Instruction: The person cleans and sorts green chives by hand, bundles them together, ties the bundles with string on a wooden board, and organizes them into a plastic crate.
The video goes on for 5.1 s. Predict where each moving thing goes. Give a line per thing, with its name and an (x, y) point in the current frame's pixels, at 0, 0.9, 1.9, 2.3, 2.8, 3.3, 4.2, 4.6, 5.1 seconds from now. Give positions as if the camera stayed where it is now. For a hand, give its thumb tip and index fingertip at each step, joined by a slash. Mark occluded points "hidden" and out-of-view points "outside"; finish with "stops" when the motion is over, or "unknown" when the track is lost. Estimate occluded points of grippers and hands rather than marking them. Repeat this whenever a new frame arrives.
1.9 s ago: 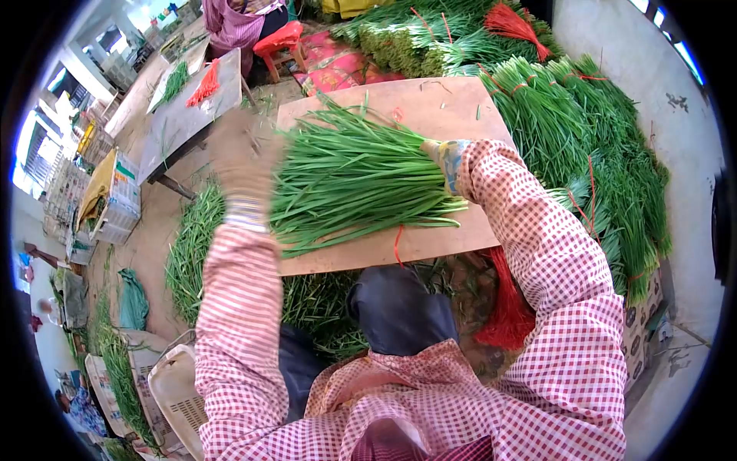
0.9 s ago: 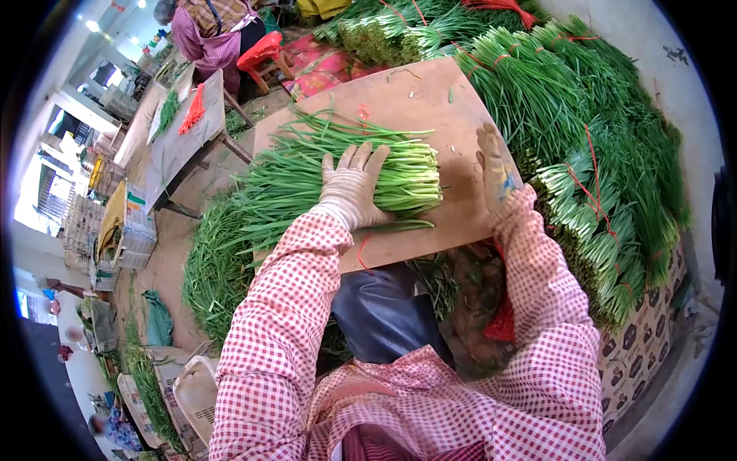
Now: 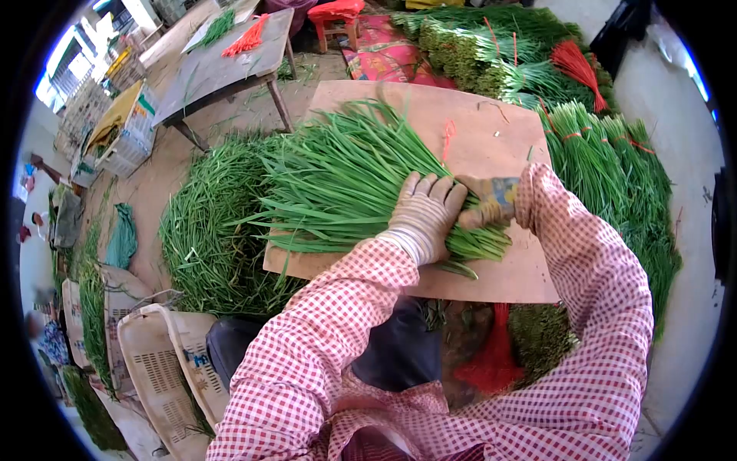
bunch of green chives: (378, 194) (366, 188) (372, 195) (362, 196) (372, 192) (377, 186) (394, 188) (386, 183) (396, 207)
left hand: (446, 249)/(456, 186) (431, 226)/(410, 172) (336, 131)/(338, 136) (293, 115)/(287, 99) (360, 184)/(358, 165) (330, 154)/(329, 149) (385, 135)/(383, 130) (317, 95)/(309, 90) (453, 220)/(462, 182)
right hand: (459, 230)/(456, 188) (456, 251)/(457, 172) (457, 252)/(450, 178) (458, 253)/(451, 177) stops

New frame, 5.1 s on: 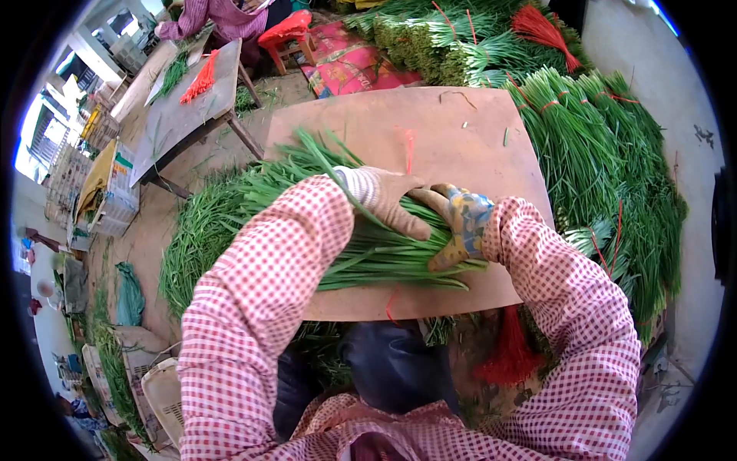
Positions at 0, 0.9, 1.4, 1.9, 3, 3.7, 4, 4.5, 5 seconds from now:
bunch of green chives: (363, 236) (368, 229) (351, 215) (345, 209) (338, 220) (343, 223) (339, 219) (336, 221) (334, 225)
red tying string: (391, 302) (391, 302) (391, 302) (407, 165) (389, 218) (402, 302) (404, 202) (418, 260) (417, 248)
left hand: (422, 242)/(432, 191) (413, 250)/(423, 176) (410, 265)/(419, 183) (410, 269)/(410, 190) (411, 271)/(414, 195) (417, 269)/(412, 197) (416, 263)/(414, 196) (415, 270)/(414, 195) (414, 269)/(415, 194)
right hand: (442, 267)/(421, 191) (442, 267)/(421, 193) (439, 268)/(414, 196) (403, 139)/(427, 140) (407, 237)/(396, 213) (398, 333)/(396, 326) (405, 298)/(406, 291) (430, 226)/(447, 177) (423, 220)/(419, 187)

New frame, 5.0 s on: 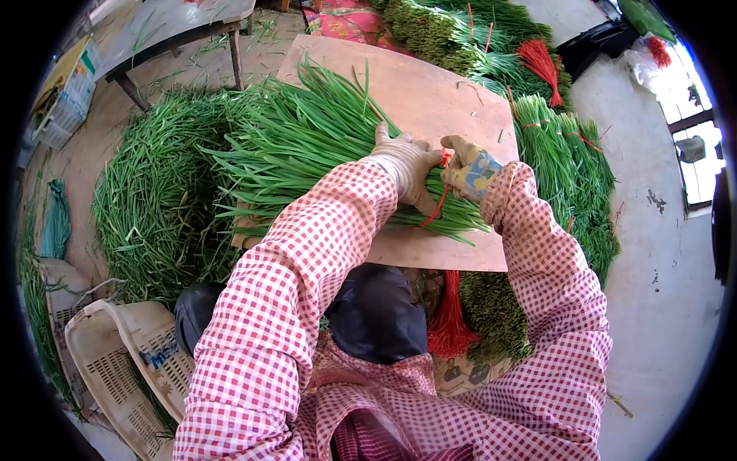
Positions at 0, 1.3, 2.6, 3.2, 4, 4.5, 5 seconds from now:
bunch of green chives: (351, 159) (358, 149) (372, 175) (434, 191) (474, 98) (323, 109) (365, 181)
red tying string: (441, 198) (454, 188) (450, 217) (438, 225) (440, 196) (442, 171) (413, 189)
left hand: (428, 218)/(436, 153) (429, 224)/(450, 149) (421, 221)/(454, 168) (461, 269)/(428, 227) (435, 187)/(417, 144) (357, 164)/(360, 135) (94, 136)/(67, 107)
right hand: (443, 177)/(441, 148) (483, 150)/(476, 159) (446, 230)/(453, 170) (452, 235)/(435, 226) (443, 247)/(440, 164) (426, 199)/(426, 138) (458, 163)/(460, 109)

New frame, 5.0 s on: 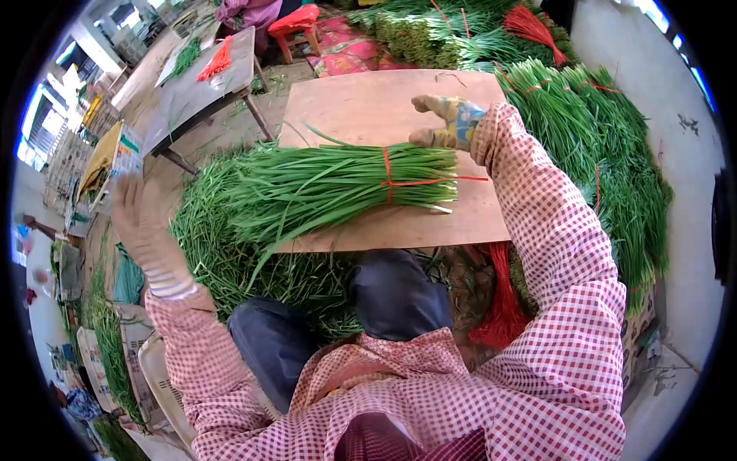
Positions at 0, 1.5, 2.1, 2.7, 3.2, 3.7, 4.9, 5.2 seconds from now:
bunch of green chives: (346, 182) (334, 177) (338, 176) (321, 170) (195, 248) (223, 289) (227, 302) (236, 300)
red tying string: (388, 179) (406, 167) (389, 178) (368, 175) (142, 214) (170, 258) (186, 299) (201, 302)
left hand: (154, 185)/(133, 174) (392, 207)/(390, 143) (388, 186)/(384, 138) (370, 184)/(358, 133) (123, 238)/(141, 207) (162, 268)/(178, 260) (191, 296)/(165, 285) (210, 302)/(176, 282)
right hand: (408, 144)/(414, 99) (418, 144)/(402, 157) (374, 196)/(370, 215) (405, 279)/(397, 256) (329, 192)/(325, 177) (273, 354)/(266, 332) (304, 373)/(300, 363) (242, 323)/(243, 331)

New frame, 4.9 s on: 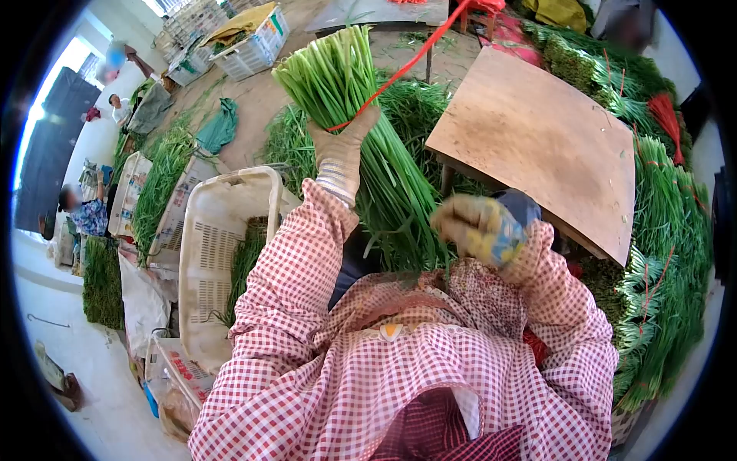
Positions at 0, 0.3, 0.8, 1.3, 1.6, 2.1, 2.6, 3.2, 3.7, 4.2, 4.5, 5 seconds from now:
bunch of green chives: (374, 156) (394, 153) (339, 158) (349, 176) (354, 185) (357, 193) (361, 198) (370, 194) (350, 177) (329, 150) (353, 142) (301, 171)
red tying string: (351, 121) (379, 126) (286, 104) (305, 119) (322, 134) (334, 146) (338, 154) (363, 163) (315, 124) (262, 106) (303, 96) (229, 122)
left hand: (379, 112)/(333, 101) (408, 120)/(357, 101) (257, 114)/(287, 97) (267, 135)/(306, 104) (285, 142)/(336, 117) (305, 149)/(342, 132) (313, 155)/(349, 145) (340, 154)/(377, 139) (293, 130)/(330, 119) (278, 107)/(274, 113) (317, 99)/(305, 112) (223, 125)/(259, 101)
right hand: (442, 235)/(436, 229) (404, 165)/(392, 177) (514, 229)/(503, 228) (423, 210)/(423, 187) (420, 203)/(425, 194) (446, 200)/(438, 192) (432, 295)/(436, 294) (401, 204)/(411, 193) (452, 306)/(442, 299) (425, 210)/(414, 169) (387, 185)/(395, 200) (461, 260)/(453, 244)

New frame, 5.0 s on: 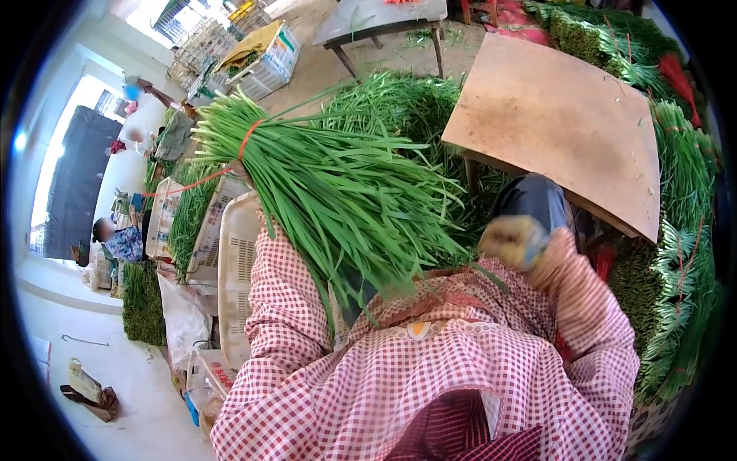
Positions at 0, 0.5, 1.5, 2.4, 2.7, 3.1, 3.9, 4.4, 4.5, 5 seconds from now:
bunch of green chives: (320, 179) (332, 180) (690, 160) (691, 342) (690, 326) stops
red tying string: (245, 142) (267, 130) hidden (671, 380) (661, 387) (661, 387) (661, 387) hidden hidden hidden
red tying string: hidden hidden hidden hidden hidden hidden hidden (581, 298) (600, 211) (570, 175)
right hand: (484, 250)/(477, 235) (404, 249)/(393, 226) (680, 256)/(702, 145) (680, 354)/(671, 360) (663, 338)/(660, 334) (550, 377)/(545, 380) (542, 377)/(543, 379) (610, 297)/(607, 288) (629, 191)/(622, 185) (563, 135)/(572, 112)

